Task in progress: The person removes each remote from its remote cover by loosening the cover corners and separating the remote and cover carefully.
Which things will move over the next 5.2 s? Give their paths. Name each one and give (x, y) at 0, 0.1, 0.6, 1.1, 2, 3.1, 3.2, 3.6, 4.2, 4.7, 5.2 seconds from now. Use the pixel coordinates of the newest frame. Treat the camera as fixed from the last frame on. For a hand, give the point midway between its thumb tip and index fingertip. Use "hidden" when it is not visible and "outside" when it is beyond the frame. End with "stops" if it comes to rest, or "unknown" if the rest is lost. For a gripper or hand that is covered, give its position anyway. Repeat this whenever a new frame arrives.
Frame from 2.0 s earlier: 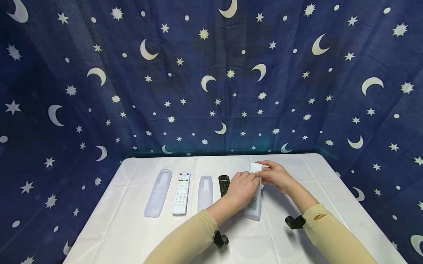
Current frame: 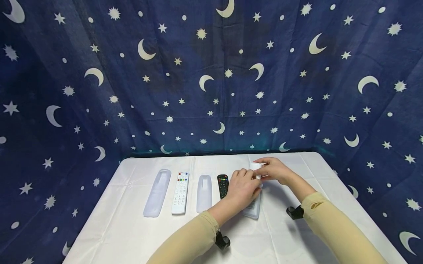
translucent silicone remote cover: (254, 203) (254, 204) (255, 207) (253, 200) (254, 197) (255, 205) (255, 206) (256, 209) (261, 213) (259, 199) (259, 198)
left hand: (262, 187) (262, 186) (264, 191) (251, 185) (245, 186) (262, 192) (264, 193) (262, 195) (266, 201) (251, 187) (251, 190)

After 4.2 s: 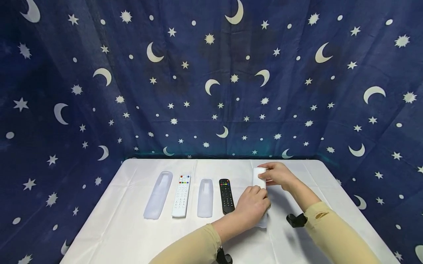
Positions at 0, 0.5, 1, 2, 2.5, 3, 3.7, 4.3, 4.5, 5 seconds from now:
white remote with label on back: (259, 194) (262, 190) (262, 189) (262, 184) (264, 179) (265, 177) (267, 179) stops
translucent silicone remote cover: (263, 218) (261, 204) (261, 203) (260, 199) (262, 192) (263, 189) (264, 195) (264, 199) (262, 200) (262, 202)
left hand: (269, 206) (253, 192) (253, 194) (251, 199) (256, 202) (259, 198) (259, 203) (263, 205) (262, 203) (262, 199)
right hand: (259, 173) (264, 169) (264, 166) (268, 163) (270, 157) (272, 154) (273, 157) (274, 156) (273, 158) (271, 160)

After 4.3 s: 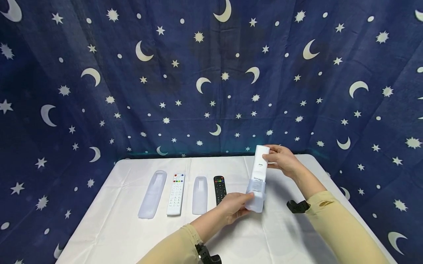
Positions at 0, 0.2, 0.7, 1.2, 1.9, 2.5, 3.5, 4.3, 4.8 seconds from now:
white remote with label on back: (258, 173) (258, 173) (257, 176) (255, 177) stops
left hand: (256, 199) (254, 197) (254, 193) (251, 190) (256, 198) stops
right hand: (265, 152) (264, 153) (262, 155) (260, 157) (256, 159) (255, 160) stops

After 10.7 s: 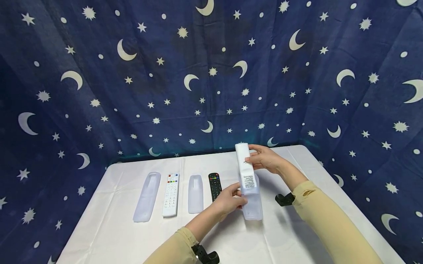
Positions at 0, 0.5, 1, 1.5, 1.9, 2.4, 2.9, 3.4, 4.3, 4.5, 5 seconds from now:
white remote with label on back: (246, 168) (247, 168) (247, 170) (245, 167) (246, 167) (249, 165) (248, 165) (248, 163) (258, 153) (259, 153) (264, 158)
translucent silicone remote cover: (251, 196) (253, 199) (253, 202) (251, 200) (250, 200) (251, 203) (253, 206) (251, 206) (247, 206) (245, 204) (243, 190)
left hand: (249, 194) (250, 195) (249, 197) (250, 192) (250, 193) (252, 194) (251, 187) (246, 190) (244, 196) (242, 192) (240, 180)
right hand: (247, 153) (248, 153) (249, 154) (247, 152) (247, 152) (251, 150) (250, 150) (251, 147) (262, 142) (264, 144) (268, 151)

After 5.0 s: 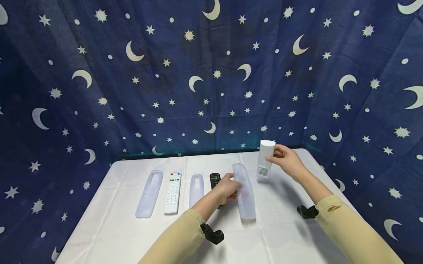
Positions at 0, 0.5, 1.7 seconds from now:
white remote with label on back: (266, 160) (267, 163) (265, 175)
right hand: (269, 153) (270, 160) (270, 178)

